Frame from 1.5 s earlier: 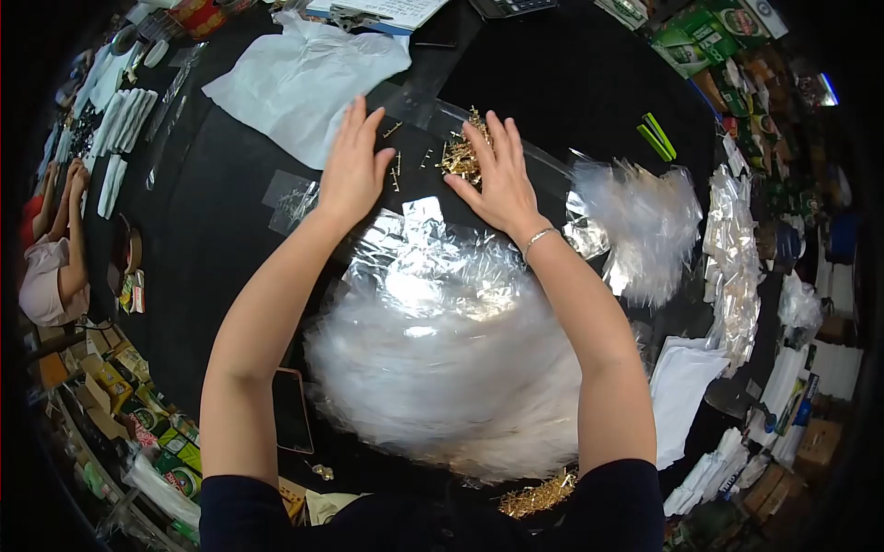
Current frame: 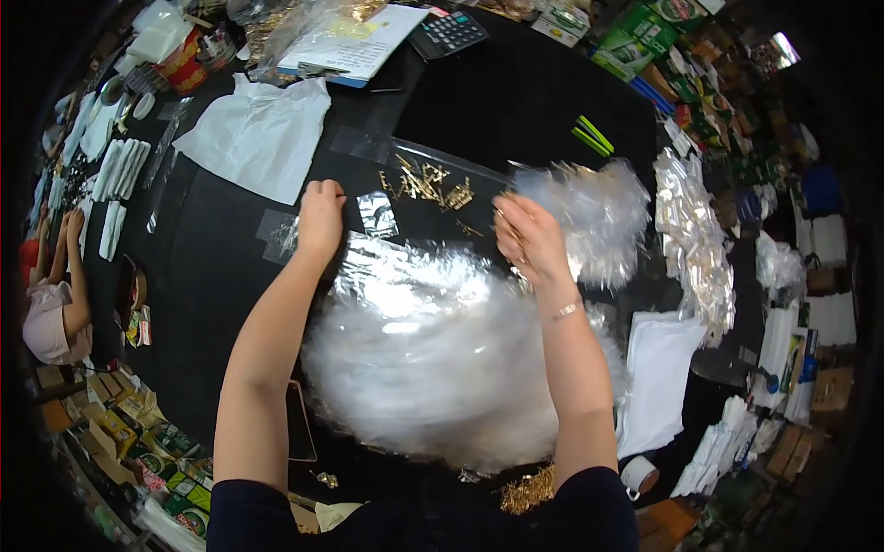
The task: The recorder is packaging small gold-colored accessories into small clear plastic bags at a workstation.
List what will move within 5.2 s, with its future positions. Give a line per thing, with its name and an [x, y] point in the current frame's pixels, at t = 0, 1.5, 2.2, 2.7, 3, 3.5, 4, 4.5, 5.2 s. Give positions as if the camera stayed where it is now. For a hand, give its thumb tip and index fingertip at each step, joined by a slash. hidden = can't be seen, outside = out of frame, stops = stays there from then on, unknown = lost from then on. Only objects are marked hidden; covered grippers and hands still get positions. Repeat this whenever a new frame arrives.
handful of small gold accessories: [431, 184] [431, 184] [431, 184] [423, 178] [390, 173] [395, 164] [380, 234] [353, 261] [378, 243]
left hand: [342, 197]/[336, 192] [482, 477]/[483, 471] [389, 245]/[390, 227] [332, 263]/[326, 247] [325, 257]/[311, 247] [320, 252]/[314, 249] [367, 222]/[397, 218] [347, 234]/[357, 229] [369, 218]/[386, 210]
right hand: [505, 203]/[498, 210] [558, 473]/[566, 466] [464, 218]/[478, 197] [430, 203]/[459, 157] [392, 179]/[402, 148] [407, 166]/[411, 164] [354, 224]/[359, 217] [432, 194]/[466, 168] [388, 213]/[393, 208]

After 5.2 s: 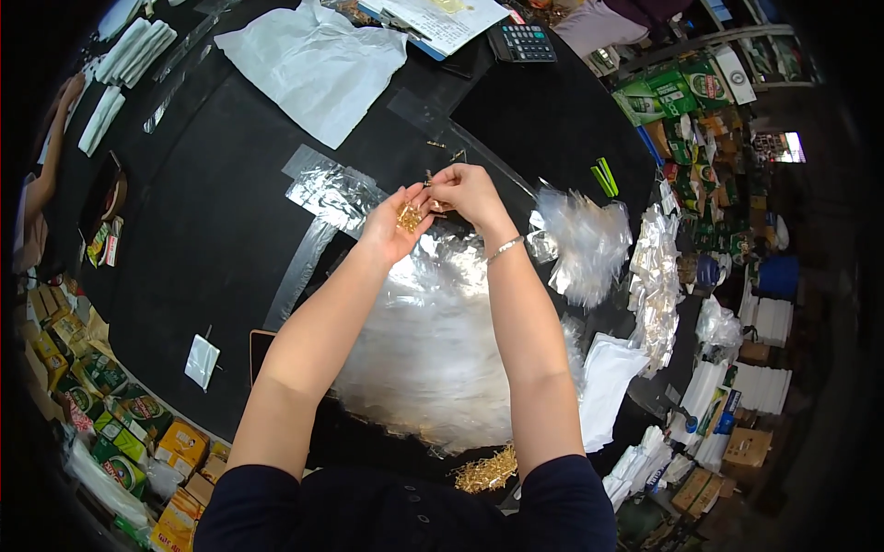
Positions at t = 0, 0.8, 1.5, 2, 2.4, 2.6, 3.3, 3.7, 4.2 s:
handful of small gold accessories: [409, 217] [388, 220] [382, 216] [371, 212] [346, 235] [329, 257] [329, 292] [329, 313] [400, 429]
left hand: [402, 189]/[420, 186] [383, 194]/[398, 191] [376, 189]/[394, 188] [365, 185]/[383, 184] [339, 205]/[356, 204] [320, 228]/[334, 228] unknown
right hand: [429, 192]/[434, 188] [447, 206]/[454, 200] [452, 192]/[462, 184] [448, 161]/[457, 164] [446, 147]/[449, 147] [439, 144]/[440, 142] [438, 146]/[437, 140] [452, 175]/[453, 171] [418, 447]/[423, 442]

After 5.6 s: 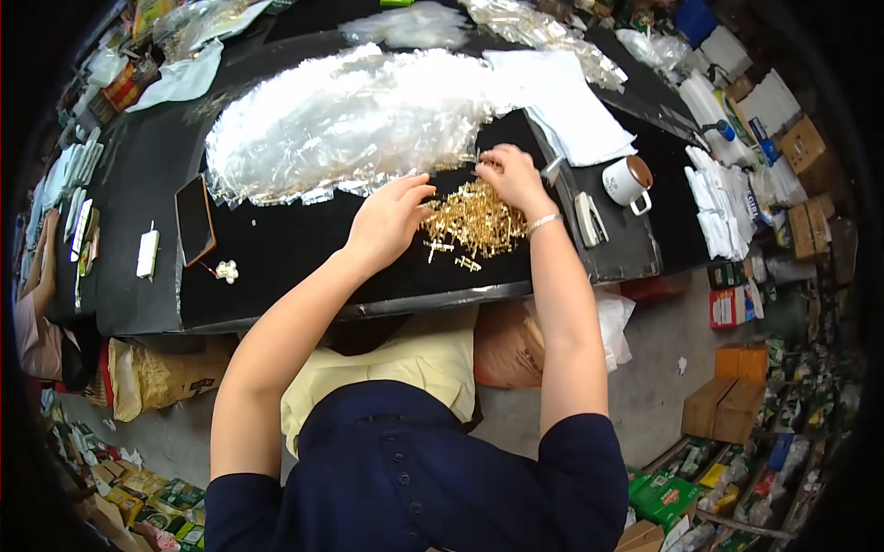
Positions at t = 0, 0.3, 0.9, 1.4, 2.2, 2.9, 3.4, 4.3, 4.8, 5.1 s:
left hand: [426, 215]/[430, 188] [410, 191]/[420, 157] [421, 162]/[416, 122] [413, 155]/[406, 118] [339, 489]/[384, 497] [305, 416]/[293, 401] [287, 357]/[302, 369] [301, 330]/[317, 335] [280, 365]/[280, 358] [152, 285]/[141, 288]
right hand: [485, 167]/[490, 161] [474, 187]/[475, 182] [411, 131]/[446, 103] [468, 146]/[487, 131] [443, 210]/[447, 185] [423, 353]/[425, 360] [459, 354]/[450, 360] [482, 273]/[476, 281] [465, 308]/[467, 314] [452, 308]/[465, 295]

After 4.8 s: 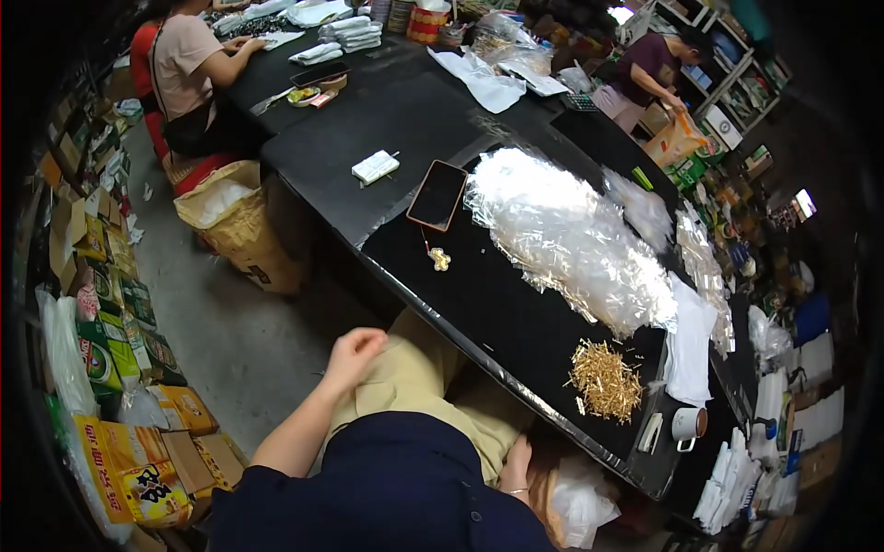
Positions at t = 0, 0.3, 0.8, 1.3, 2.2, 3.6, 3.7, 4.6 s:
tied bundle of small plastic bags: [374, 167] [374, 167] [369, 163] [507, 373] [525, 363] [515, 335] stops
left hand: [383, 345]/[385, 340] [368, 189]/[354, 178] [367, 165]/[355, 157] [492, 377]/[487, 357] [523, 380]/[530, 374] [512, 359]/[523, 343] [511, 357]/[521, 341] [506, 324]/[517, 340]
right hand: [519, 432]/[512, 437] [516, 425]/[527, 424] [510, 446]/[537, 445] [519, 402]/[542, 384] [529, 373]/[553, 355] [516, 361]/[528, 340] [515, 360]/[525, 341] [510, 359]/[517, 339]

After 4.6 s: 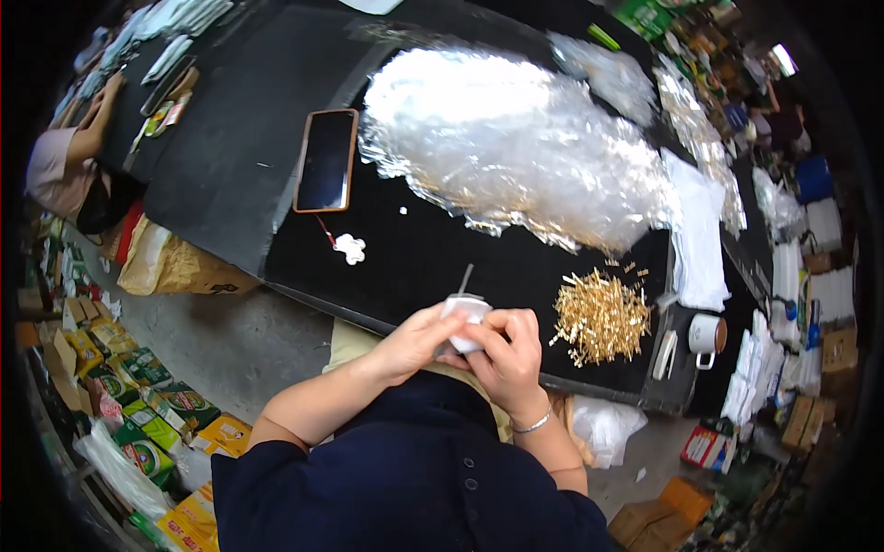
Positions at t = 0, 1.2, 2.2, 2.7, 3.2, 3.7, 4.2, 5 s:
tied bundle of small plastic bags: [466, 320] [227, 174] [221, 188] stops
thin stack of small clear bags: hidden [517, 317] [476, 314] [441, 300] [505, 281] [483, 268] [478, 272] [479, 304]
left hand: [454, 304]/[477, 309] [241, 177]/[222, 155] [431, 284]/[452, 233] [453, 299]/[467, 305] [516, 278]/[524, 283] [514, 277]/[508, 278] [506, 281]/[502, 283] [495, 336]/[502, 340]
right hand: [471, 345]/[470, 328] [534, 316]/[537, 313] [498, 306]/[500, 297] [482, 287]/[489, 261] [564, 301]/[571, 291] [534, 296]/[538, 291] [551, 285]/[554, 277] [482, 304]/[487, 294]

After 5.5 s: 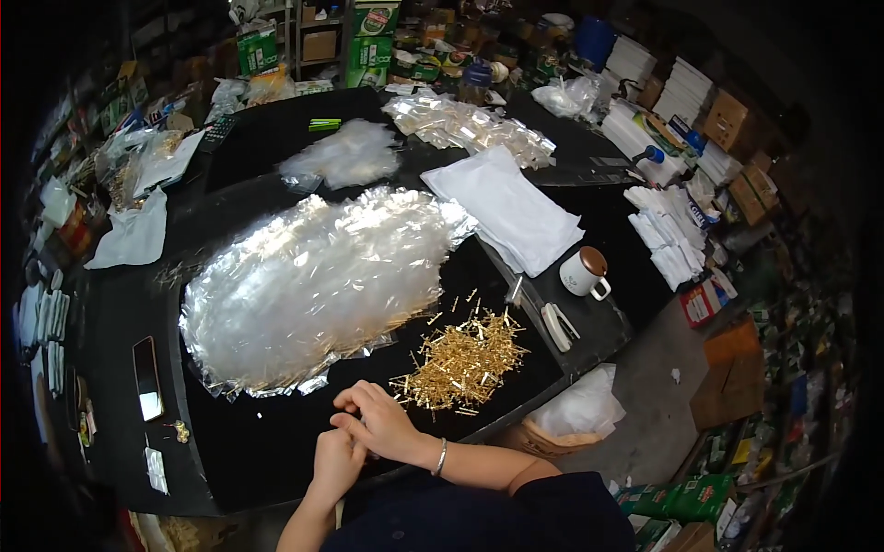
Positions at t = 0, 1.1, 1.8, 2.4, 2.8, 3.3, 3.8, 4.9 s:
thin stack of small clear bags: hidden hidden hidden [378, 337] [391, 341] [407, 346] [421, 351] [388, 416]
left hand: [365, 434]/[364, 440] [272, 398]/[323, 337] [274, 411]/[327, 349] [414, 441]/[381, 358] [354, 371]/[380, 342] [406, 406]/[381, 355] [445, 404]/[370, 357] [396, 422]/[388, 408]
right hand: [340, 408]/[351, 401] [326, 367]/[325, 360] [322, 356]/[318, 354] [385, 311]/[383, 307] [373, 374]/[375, 367] [395, 373]/[396, 368] [425, 316]/[426, 316] [381, 371]/[378, 372]

